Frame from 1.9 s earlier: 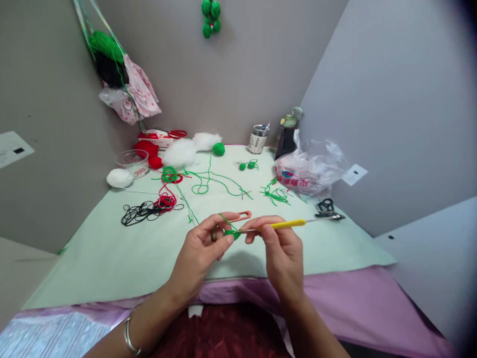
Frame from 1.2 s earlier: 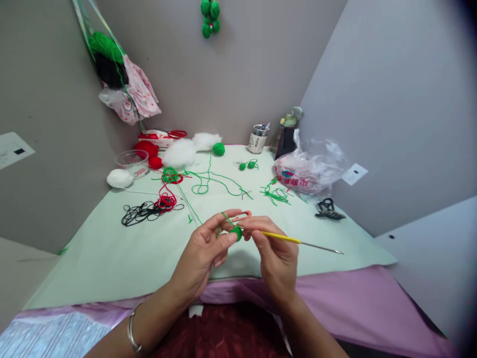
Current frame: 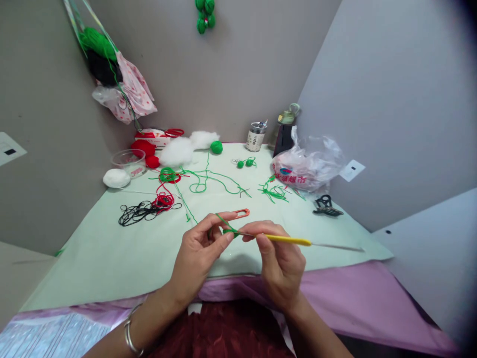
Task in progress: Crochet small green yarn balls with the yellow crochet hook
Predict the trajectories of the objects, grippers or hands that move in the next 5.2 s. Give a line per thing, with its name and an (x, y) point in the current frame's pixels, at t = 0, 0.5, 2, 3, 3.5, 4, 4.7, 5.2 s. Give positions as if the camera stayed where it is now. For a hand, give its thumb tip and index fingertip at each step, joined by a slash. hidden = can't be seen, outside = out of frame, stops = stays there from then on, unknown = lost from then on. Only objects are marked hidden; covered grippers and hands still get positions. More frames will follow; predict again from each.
yellow crochet hook: (289, 240) (287, 251) (283, 220) (271, 258) (284, 218) (257, 275) (276, 252) (285, 217)
right hand: (258, 234)/(245, 232) (253, 240)/(241, 234) (261, 220)/(249, 226) (249, 234)/(241, 226) (263, 218)/(252, 221) (246, 244)/(234, 236) (252, 233)/(244, 226) (266, 216)/(253, 221)

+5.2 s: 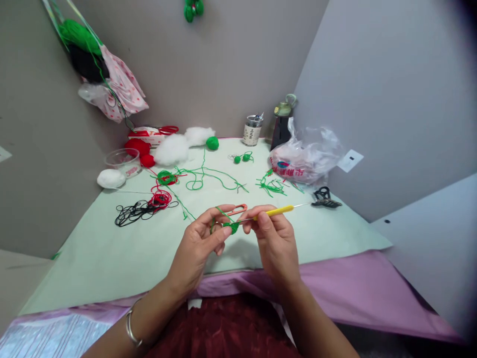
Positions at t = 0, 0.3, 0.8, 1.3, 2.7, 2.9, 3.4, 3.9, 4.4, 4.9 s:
yellow crochet hook: (279, 211) (281, 233) (275, 226) (288, 222) (255, 268) (288, 222) (282, 217) (287, 243) (292, 228) (273, 244)
right hand: (260, 211)/(247, 216) (250, 228)/(238, 227) (250, 221)/(239, 221) (258, 220)/(246, 219) (239, 236)/(231, 226) (257, 221)/(246, 219) (260, 217)/(246, 222) (255, 235)/(244, 230) (261, 223)/(248, 223) (250, 229)/(239, 224)

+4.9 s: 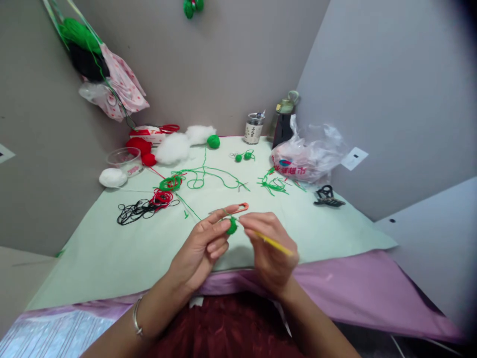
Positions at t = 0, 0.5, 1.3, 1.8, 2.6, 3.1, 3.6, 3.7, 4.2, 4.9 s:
yellow crochet hook: (273, 243) (281, 212) (275, 227) (286, 224) (275, 256) (283, 223) (289, 224) (280, 217) (282, 210) (286, 236)
right hand: (250, 228)/(238, 223) (262, 213)/(249, 218) (248, 221)/(238, 222) (254, 221)/(243, 221) (247, 240)/(233, 233) (256, 222)/(242, 224) (256, 219)/(245, 217) (254, 217)/(242, 219) (261, 212)/(248, 219) (255, 227)/(243, 223)

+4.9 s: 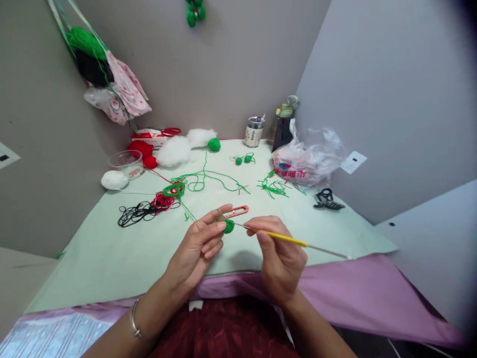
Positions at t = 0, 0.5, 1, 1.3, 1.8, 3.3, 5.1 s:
yellow crochet hook: (285, 239) (253, 267) (281, 219) (283, 221) (267, 259) (293, 239) hidden
small green crochet piece: (228, 227) (225, 227) (233, 230) (228, 230) (232, 234) (226, 230) (212, 200)
left hand: (235, 225)/(236, 209) (239, 226)/(241, 208) (237, 228)/(238, 212) (234, 228)/(236, 213) (243, 231)/(238, 208) (233, 227)/(235, 210) (211, 193)/(216, 191)
right hand: (255, 230)/(244, 226) (241, 236)/(229, 230) (256, 219)/(245, 221) (258, 221)/(244, 225) (243, 236)/(231, 227) (262, 232)/(249, 231) unknown

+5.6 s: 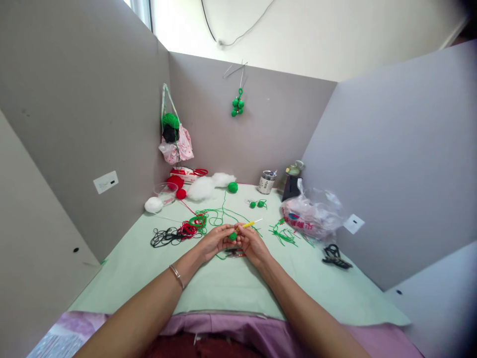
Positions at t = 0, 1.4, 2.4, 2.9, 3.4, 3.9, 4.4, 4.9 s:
yellow crochet hook: (248, 225) hidden (251, 225) (258, 226) (289, 260) (282, 252) (280, 264) (287, 254)
small green crochet piece: (233, 237) (234, 237) (235, 237) (237, 233) (253, 254) (247, 263) (248, 258) (244, 252)
left hand: (235, 228)/(240, 227) (237, 228)/(241, 230) (239, 228)/(240, 231) (245, 229)/(241, 222) (258, 253)/(255, 238) (253, 258)/(251, 237) (257, 258)/(250, 238) (250, 247)/(245, 232)

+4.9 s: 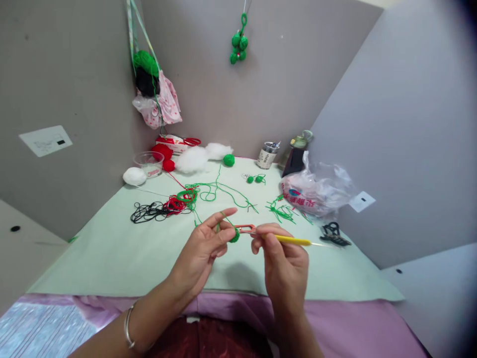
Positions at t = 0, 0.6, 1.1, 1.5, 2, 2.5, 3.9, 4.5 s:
yellow crochet hook: (291, 240) (287, 238) (296, 235) (301, 245) (300, 240) (270, 298) (292, 233) (301, 259)
small green crochet piece: (234, 236) (244, 243) (241, 244) (240, 243) (242, 245) (241, 244) (243, 243) (240, 239)
left hand: (242, 231)/(237, 211) (248, 240)/(251, 221) (246, 243)/(249, 225) (245, 243)/(250, 226) (246, 244)/(251, 227) (250, 244)/(247, 220) (245, 241)/(250, 226) (247, 240)/(249, 222)
right hand: (261, 234)/(249, 232) (262, 231)/(253, 231) (275, 233)/(263, 238) (273, 239)/(260, 242) (276, 237)/(263, 242) (252, 257)/(243, 249) (273, 232)/(262, 239) (265, 246)/(255, 243)

